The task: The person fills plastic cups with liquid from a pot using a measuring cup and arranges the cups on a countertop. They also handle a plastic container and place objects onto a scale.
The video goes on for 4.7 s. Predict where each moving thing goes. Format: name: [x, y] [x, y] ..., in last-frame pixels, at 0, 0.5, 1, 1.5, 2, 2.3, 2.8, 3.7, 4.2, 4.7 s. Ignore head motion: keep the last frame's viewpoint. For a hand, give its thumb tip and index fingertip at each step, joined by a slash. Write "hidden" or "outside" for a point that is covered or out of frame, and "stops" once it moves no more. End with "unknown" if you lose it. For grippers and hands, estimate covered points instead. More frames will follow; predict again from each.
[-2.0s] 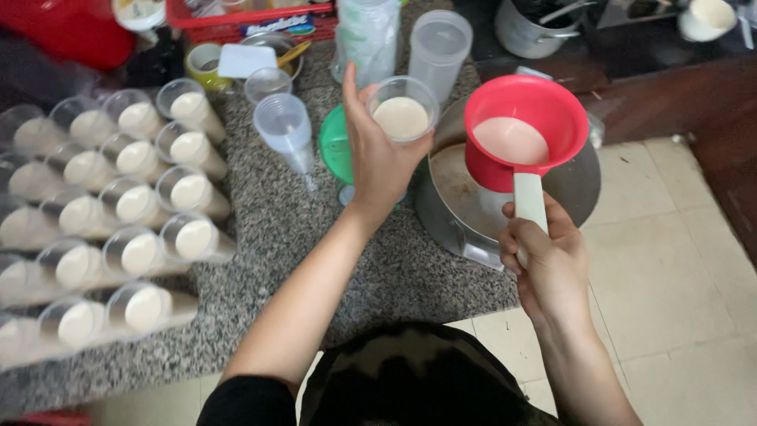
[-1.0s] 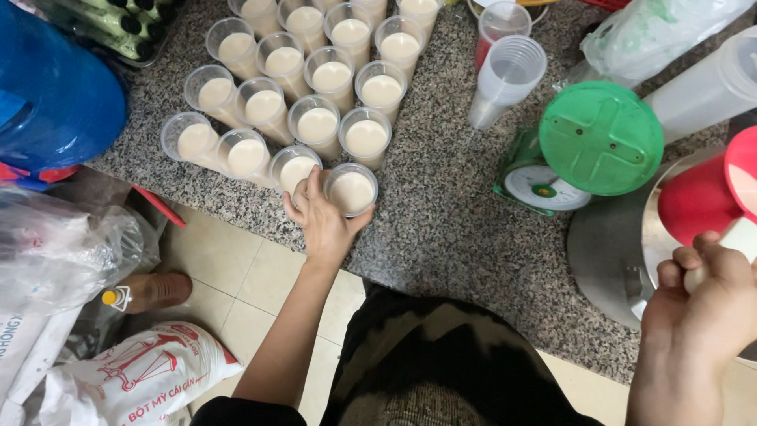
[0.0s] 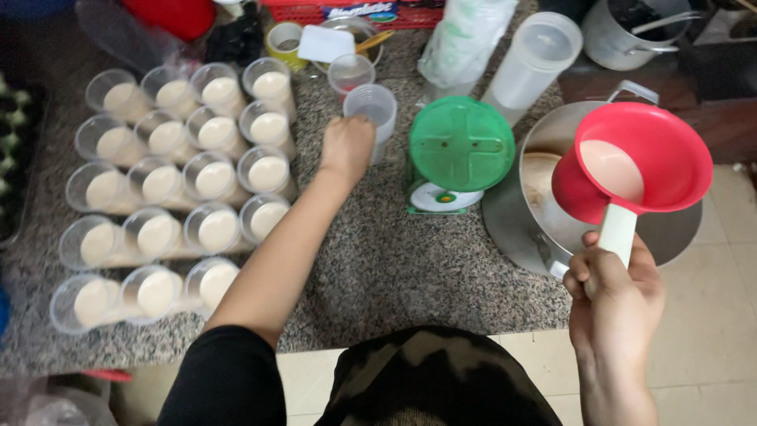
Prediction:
red measuring scoop with white handle: [629, 166] [640, 170] [672, 120] [642, 88] [619, 81] [618, 83] [616, 85] [598, 90] [594, 89] [589, 88]
clear plastic cup: [370, 109] [361, 88] [476, 119] [502, 131] [490, 134] [492, 134] stops
left hand: [360, 137]/[365, 138] [359, 106]/[364, 99] [456, 144]/[469, 129] [485, 163]/[497, 126] [457, 181]/[453, 118] [454, 187]/[448, 119] [456, 192]/[444, 123] [434, 192]/[416, 128] stops
right hand: [593, 253]/[604, 229] [596, 257]/[608, 232] [603, 262]/[633, 210] [592, 248]/[630, 188] [584, 234]/[634, 177] [581, 232]/[633, 177] [578, 232]/[629, 177] [572, 227]/[619, 168] [568, 224]/[615, 165] [567, 224]/[611, 163]

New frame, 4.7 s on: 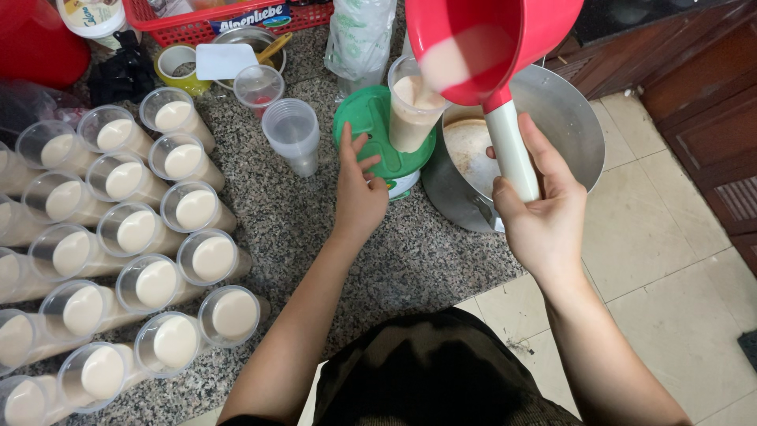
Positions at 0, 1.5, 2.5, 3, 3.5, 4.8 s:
red measuring scoop with white handle: [490, 47] [574, 79] [313, 83] [169, 88] [159, 99] [112, 40]
clear plastic cup: [416, 104] [354, 112] [274, 208] [260, 216] stops
left hand: [373, 180]/[343, 122] [382, 134]/[283, 52] [303, 221]/[232, 174] [200, 277]/[126, 268] [194, 282]/[123, 269] [210, 262]/[146, 244]
right hand: [500, 183]/[526, 116] [540, 186]/[559, 149] [371, 234]/[379, 167] [266, 196]/[247, 141] [251, 191]/[235, 139] [198, 129]/[180, 76]

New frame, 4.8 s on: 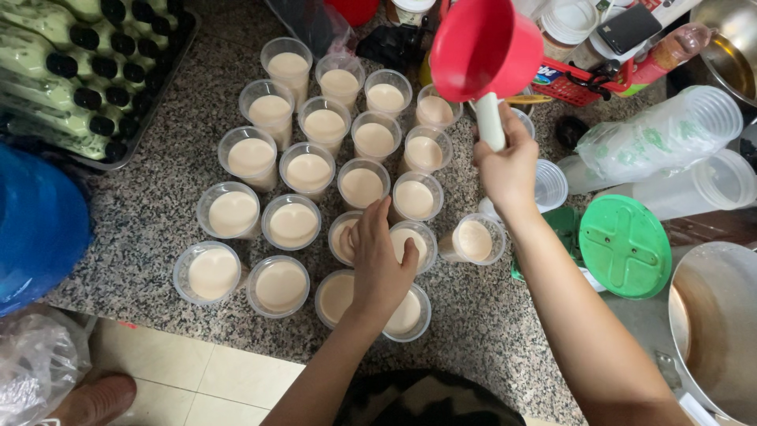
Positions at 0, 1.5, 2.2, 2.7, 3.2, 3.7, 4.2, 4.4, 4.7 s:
red measuring scoop with white handle: [485, 52] [413, 80] [456, 87] outside [660, 310] [714, 316] stops
short stack of empty clear cups: [545, 187] [545, 187] [545, 187] [545, 187] [547, 196] outside [749, 114] [737, 117] hidden
tall stack of cups in plastic sleeve: [651, 140] [651, 140] [651, 140] [651, 140] [651, 140] [651, 140] [651, 140] [651, 140] [636, 149]
left hand: [410, 243]/[384, 198] [417, 251]/[393, 206] [440, 262]/[421, 214] [531, 225]/[519, 157] [532, 211]/[516, 137] outside [703, 145]/[712, 41] [624, 98]/[579, 88] [563, 147]/[557, 160]
right hand: [477, 144]/[495, 100] [439, 197]/[439, 146] [475, 204]/[491, 161] [691, 386]/[747, 388] [674, 368]/[689, 361] [723, 320]/[735, 307] [712, 238]/[722, 218] [731, 177]/outside [694, 143]/[717, 115]

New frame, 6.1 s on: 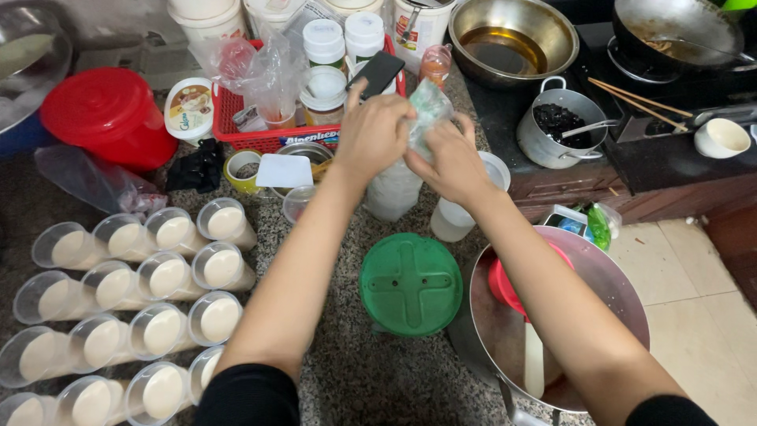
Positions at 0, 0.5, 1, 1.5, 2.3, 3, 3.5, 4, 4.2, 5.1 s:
tall stack of cups in plastic sleeve: [405, 160] [397, 171] [392, 165] [384, 176] [398, 161] [388, 169] stops
green kitchen scale: [410, 284] [410, 284] [410, 284] [410, 284] [410, 284] [410, 284] [410, 284] [410, 284] [406, 284] [740, 221]
left hand: [402, 120]/[409, 119] [394, 203]/[378, 176] [406, 151]/[387, 143] [405, 185]/[404, 173] [406, 173]/[403, 146] [347, 352]/[334, 330] outside outside outside [450, 312]/[445, 287]
right hand: [409, 158]/[421, 142] [399, 202]/[404, 138] [378, 188]/[409, 123] [375, 190]/[415, 138] [398, 210]/[430, 168] [386, 360]/[384, 330] [374, 386]/[363, 369] [421, 284]/[414, 272] [417, 286]/[421, 266] outside

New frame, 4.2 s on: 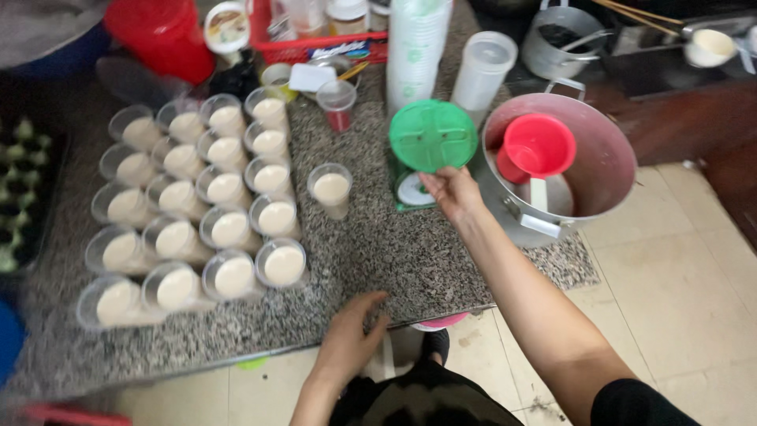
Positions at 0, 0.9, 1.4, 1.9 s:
green kitchen scale: [431, 149] outside outside [469, 29]
left hand: [385, 318]/[382, 293] [470, 167]/[464, 152] [481, 129]/[469, 125] [479, 127]/[475, 128]
right hand: [439, 170]/[440, 157] [711, 12]/outside [535, 13]/[531, 9] [474, 51]/[469, 50]

